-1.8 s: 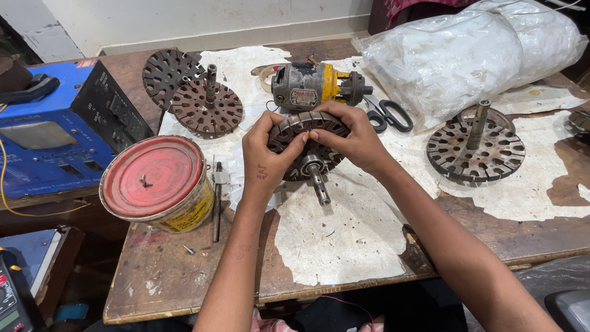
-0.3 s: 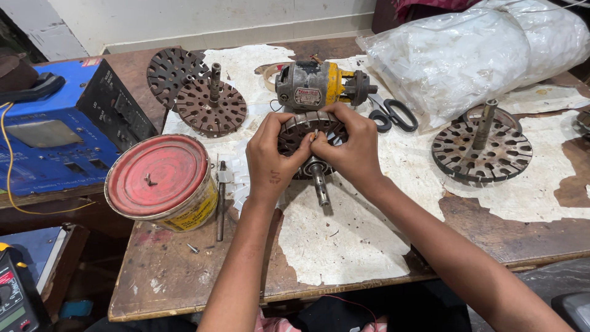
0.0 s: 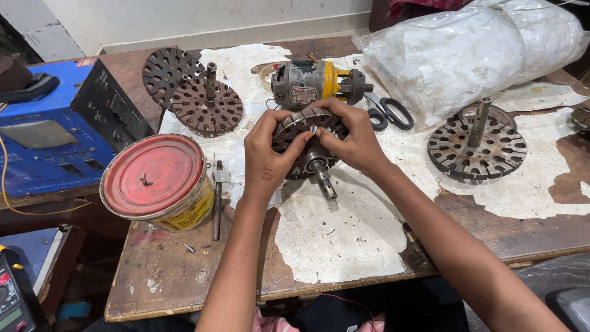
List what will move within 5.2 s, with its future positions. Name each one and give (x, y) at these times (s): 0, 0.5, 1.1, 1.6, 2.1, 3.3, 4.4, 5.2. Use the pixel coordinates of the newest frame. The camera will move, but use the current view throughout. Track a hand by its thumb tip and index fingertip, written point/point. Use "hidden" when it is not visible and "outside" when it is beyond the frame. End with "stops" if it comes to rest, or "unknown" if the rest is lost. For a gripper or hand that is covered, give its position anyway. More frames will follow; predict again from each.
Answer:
left hand: (308, 134)/(293, 120) (302, 132)/(289, 122) (304, 130)/(288, 121) (310, 135)/(292, 126) (311, 130)/(295, 118) (324, 147)/(305, 127) (319, 152)/(303, 132) (307, 134)/(289, 122)
right hand: (322, 134)/(311, 113) (313, 134)/(310, 114) (312, 133)/(310, 113) (340, 103)/(309, 119) (329, 102)/(311, 122) (324, 122)/(323, 128) (341, 119)/(365, 120) (337, 143)/(335, 129)

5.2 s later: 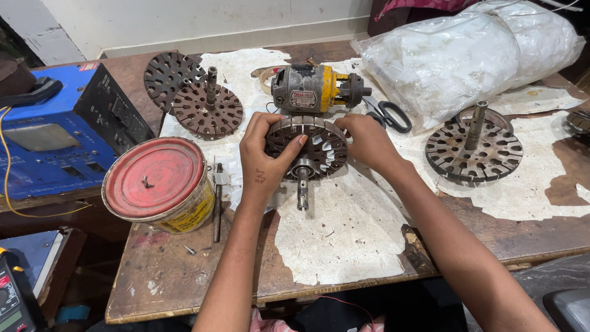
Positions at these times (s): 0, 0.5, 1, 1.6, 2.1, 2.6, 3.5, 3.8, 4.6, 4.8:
left hand: (306, 137)/(289, 125) (304, 136)/(285, 125) (300, 135)/(280, 125) (302, 136)/(281, 120) (302, 136)/(281, 124) (304, 137)/(279, 128) (302, 135)/(275, 129) (303, 137)/(281, 126) (305, 140)/(276, 132) (314, 141)/(285, 122)
right hand: (336, 146)/(334, 132) (306, 142)/(309, 123) (311, 145)/(305, 119) (316, 140)/(305, 109) (319, 139)/(304, 114) (314, 137)/(312, 124) (309, 136)/(311, 117) (312, 140)/(311, 122) (320, 117)/(308, 137) (328, 110)/(317, 130)

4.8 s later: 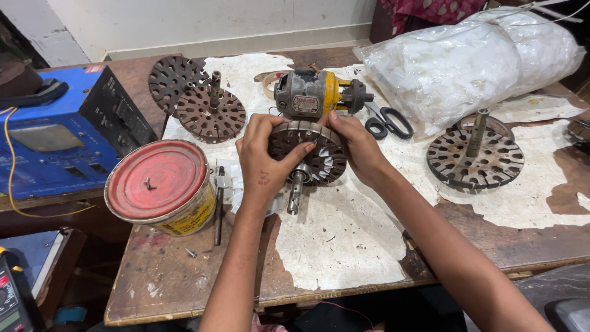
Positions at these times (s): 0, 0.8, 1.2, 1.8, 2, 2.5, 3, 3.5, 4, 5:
slotted metal stator with shaft and bearing: (306, 154) (303, 163) (304, 161) (307, 161) (302, 162) (300, 164) (301, 164) (299, 165) (301, 158) (300, 153)
left hand: (315, 146)/(287, 127) (310, 165)/(292, 131) (312, 162)/(292, 129) (317, 159)/(297, 129) (310, 162)/(291, 131) (308, 166)/(288, 135) (308, 166)/(289, 134) (306, 166)/(287, 135) (306, 162)/(286, 127) (305, 143)/(281, 126)
right hand: (330, 116)/(319, 135) (315, 146)/(316, 146) (315, 141)/(315, 141) (319, 138)/(319, 139) (322, 148)/(315, 146) (317, 153)/(313, 150) (319, 154)/(311, 148) (317, 156)/(309, 148) (317, 142)/(312, 137) (340, 130)/(347, 126)

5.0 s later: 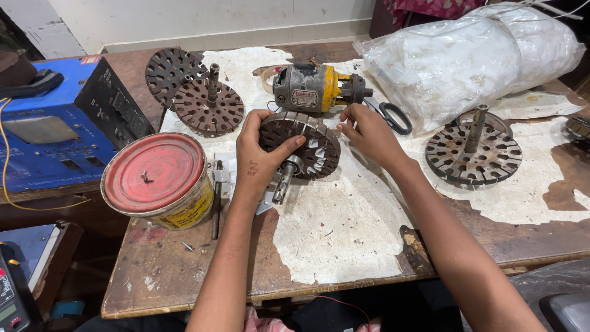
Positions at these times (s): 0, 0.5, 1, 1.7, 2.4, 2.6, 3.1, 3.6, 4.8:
slotted metal stator with shaft and bearing: (299, 148) (297, 147) (293, 145) (314, 145) stops
left hand: (304, 138)/(280, 121) (302, 136)/(276, 125) (294, 130)/(269, 127) (309, 136)/(297, 123) (304, 138)/(294, 132) stops
right hand: (339, 126)/(346, 121) (340, 108)/(335, 111) (313, 134)/(317, 130) (322, 131)/(323, 115) (319, 140)/(321, 114) (318, 140)/(319, 113) (314, 139)/(324, 119) stops

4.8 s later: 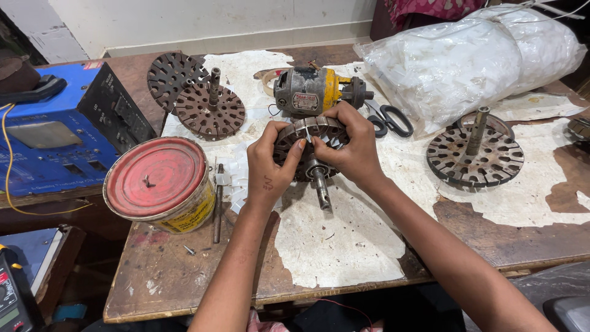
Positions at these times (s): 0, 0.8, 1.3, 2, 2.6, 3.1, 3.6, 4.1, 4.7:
left hand: (302, 140)/(293, 133) (302, 142)/(292, 136) (302, 142)/(293, 129) (301, 135)/(295, 124) (300, 135)/(297, 120) (300, 134)/(296, 123) (296, 133)/(293, 120) (296, 133)/(293, 120) (301, 133)/(299, 122)
right hand: (316, 142)/(326, 122) (316, 143)/(324, 121) (314, 144)/(320, 122) (317, 141)/(319, 124) (318, 141)/(314, 123) (316, 141)/(313, 126) (314, 140)/(313, 125) (315, 141)/(314, 126) (316, 141)/(309, 118)

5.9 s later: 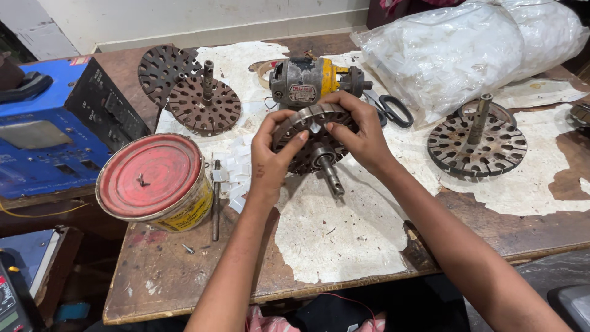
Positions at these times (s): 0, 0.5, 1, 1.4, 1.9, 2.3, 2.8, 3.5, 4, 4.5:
left hand: (306, 134)/(297, 117) (299, 136)/(292, 124) (303, 135)/(293, 125) (302, 136)/(291, 128) (302, 134)/(291, 129) (299, 133)/(288, 128) (300, 134)/(288, 130) (298, 134)/(289, 116) (302, 131)/(290, 119) (310, 133)/(300, 119)
right hand: (328, 126)/(321, 108) (321, 135)/(319, 112) (320, 133)/(321, 112) (315, 135)/(320, 111) (314, 135)/(319, 110) (313, 133)/(320, 109) (312, 135)/(319, 110) (314, 133)/(316, 108) (312, 134)/(319, 111) (322, 129)/(320, 112)

